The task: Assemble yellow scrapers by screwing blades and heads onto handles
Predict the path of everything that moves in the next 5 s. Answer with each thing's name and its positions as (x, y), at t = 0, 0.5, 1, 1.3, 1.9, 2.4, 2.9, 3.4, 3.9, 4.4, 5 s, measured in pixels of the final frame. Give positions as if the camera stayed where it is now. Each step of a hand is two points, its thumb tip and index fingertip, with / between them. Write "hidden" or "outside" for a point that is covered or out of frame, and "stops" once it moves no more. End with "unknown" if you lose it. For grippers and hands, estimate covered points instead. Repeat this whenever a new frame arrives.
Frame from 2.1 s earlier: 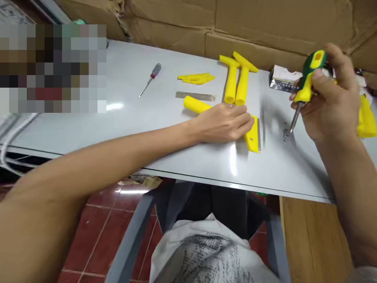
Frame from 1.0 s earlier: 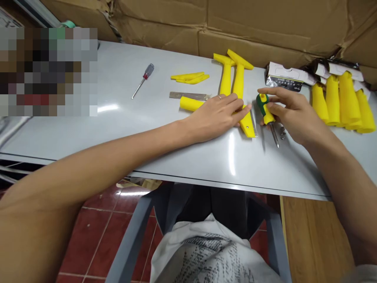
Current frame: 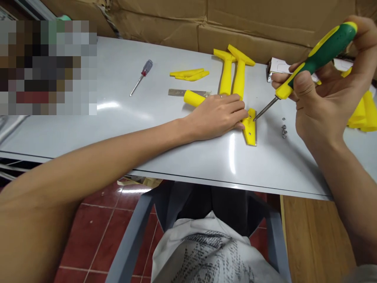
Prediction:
green and yellow screwdriver: (303, 71) (299, 74) (298, 71) (290, 71) (297, 76) (302, 66) (297, 72) (296, 69) (296, 73) (296, 79) (294, 73)
right hand: (291, 78)/(337, 29) (280, 84)/(338, 25) (281, 84)/(327, 27) (273, 99)/(322, 15) (287, 93)/(364, 37) (287, 102)/(361, 11) (285, 98)/(340, 17) (283, 97)/(333, 14) (285, 76)/(357, 4) (274, 96)/(308, 60) (291, 105)/(343, 21)

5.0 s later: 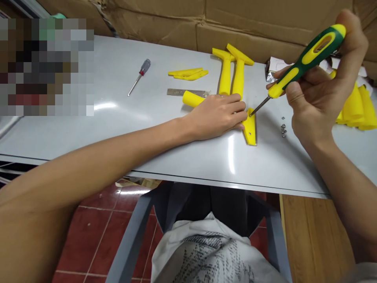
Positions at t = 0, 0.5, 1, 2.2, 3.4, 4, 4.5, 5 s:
right hand: (293, 103)/(347, 18) (292, 100)/(356, 6) (287, 91)/(358, 10) (274, 99)/(333, 20) (266, 124)/(322, 32) (268, 102)/(316, 43) (273, 96)/(313, 52) (277, 91)/(323, 37)

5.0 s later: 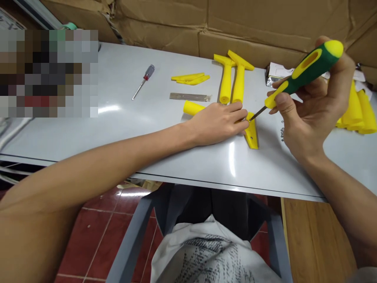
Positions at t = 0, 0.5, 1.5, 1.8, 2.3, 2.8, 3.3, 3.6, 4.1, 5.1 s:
green and yellow screwdriver: (294, 82) (286, 99) (269, 124) stops
yellow scraper with fitted blade: (224, 119) (224, 116) (230, 110) (230, 106) (228, 107) (218, 105) (211, 64) (237, 73) (229, 35) (237, 38)
black and white cardboard sleeve: (279, 73) (279, 73) (279, 73) (279, 73) (279, 73) (279, 73) (290, 73) (293, 71) (311, 76) hidden
left hand: (242, 126)/(239, 123) (244, 122)/(252, 112) (254, 128)/(251, 101) (253, 126)/(250, 100) (253, 127)/(251, 103) (240, 112)/(242, 93) (247, 58)/(225, 64) (235, 58)/(220, 66) (209, 35)/(200, 44) (219, 23)/(195, 41)
right hand: (274, 97)/(315, 49) (275, 99)/(291, 64) (258, 105)/(264, 113) (258, 106)/(260, 109) (255, 110)/(260, 113) (284, 92)/(289, 70) (276, 97)/(283, 72) (275, 95)/(285, 66) (301, 73)/(306, 70) (289, 81)/(293, 56)

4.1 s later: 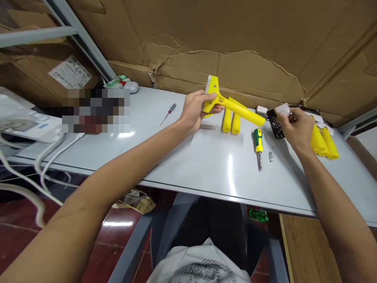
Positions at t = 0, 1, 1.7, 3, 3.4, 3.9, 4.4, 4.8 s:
yellow scraper with fitted blade: (232, 105) (236, 103) (257, 122) (333, 135) (329, 138) (322, 136) (315, 134) (315, 134)
black and white cardboard sleeve: (279, 120) (269, 116) (260, 128) (325, 112) (321, 115) (314, 114) (308, 113) (310, 115)
left hand: (218, 95)/(213, 99) (224, 91)/(210, 98) (243, 111)/(228, 111) (224, 120)/(226, 110) (224, 122)/(226, 114) (221, 122)/(226, 114) stops
right hand: (277, 114)/(282, 112) (267, 121)/(269, 107) (255, 133)/(261, 124) (325, 122)/(327, 113) (315, 127)/(322, 121) unknown

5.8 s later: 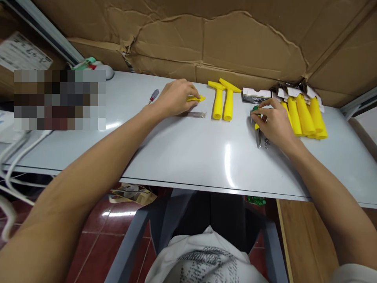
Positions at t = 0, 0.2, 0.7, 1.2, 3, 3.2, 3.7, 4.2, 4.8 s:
yellow T-shaped scraper handle: (229, 100) (229, 100) (229, 100) (229, 100) (286, 93) (282, 99) (286, 96) (270, 111) (245, 133)
yellow T-shaped scraper handle: (218, 101) (218, 101) (218, 101) (218, 101) (218, 101) (222, 100) (225, 89) stops
left hand: (199, 103)/(202, 101) (218, 113)/(223, 105) (224, 121)/(230, 116) (227, 121)/(233, 121) (217, 114)/(216, 111) (215, 109)/(218, 108) (205, 84)/(210, 77) (203, 95)/(199, 87) (228, 115)/(222, 115)
right hand: (255, 115)/(251, 115) (255, 115)/(255, 114) (253, 116)/(248, 117) (251, 118)/(246, 120) (270, 100)/(269, 99) (269, 108)/(266, 104) (270, 107)/(267, 104) unknown

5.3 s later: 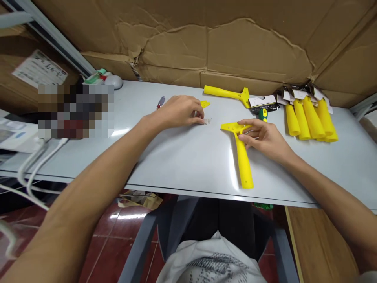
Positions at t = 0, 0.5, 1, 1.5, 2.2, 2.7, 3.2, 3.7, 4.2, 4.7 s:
yellow T-shaped scraper handle: (242, 153) (220, 146) (217, 149) (217, 149) (217, 149) (217, 149) (217, 147) (214, 141) (218, 138) (217, 140)
flat metal scraper blade: (197, 122) (198, 120) (208, 113) (246, 127) (246, 131) (239, 137) (249, 130) (253, 136) (248, 139) (247, 138)
left hand: (205, 121)/(201, 120) (204, 115)/(204, 114) (213, 97)/(209, 85) (239, 130)/(235, 125) (227, 122)/(225, 129) (224, 121)/(218, 130) (229, 128)/(227, 121) (220, 143)/(231, 130) (223, 141)/(236, 125) (225, 140)/(241, 135)
right hand: (237, 137)/(237, 125) (239, 141)/(233, 129) (244, 124)/(239, 120) (248, 126)/(251, 135) (248, 136)/(250, 133) (248, 146)/(243, 149) (256, 126)/(260, 127) (255, 122)/(263, 129) (244, 134)/(253, 126) (242, 133)/(250, 132)

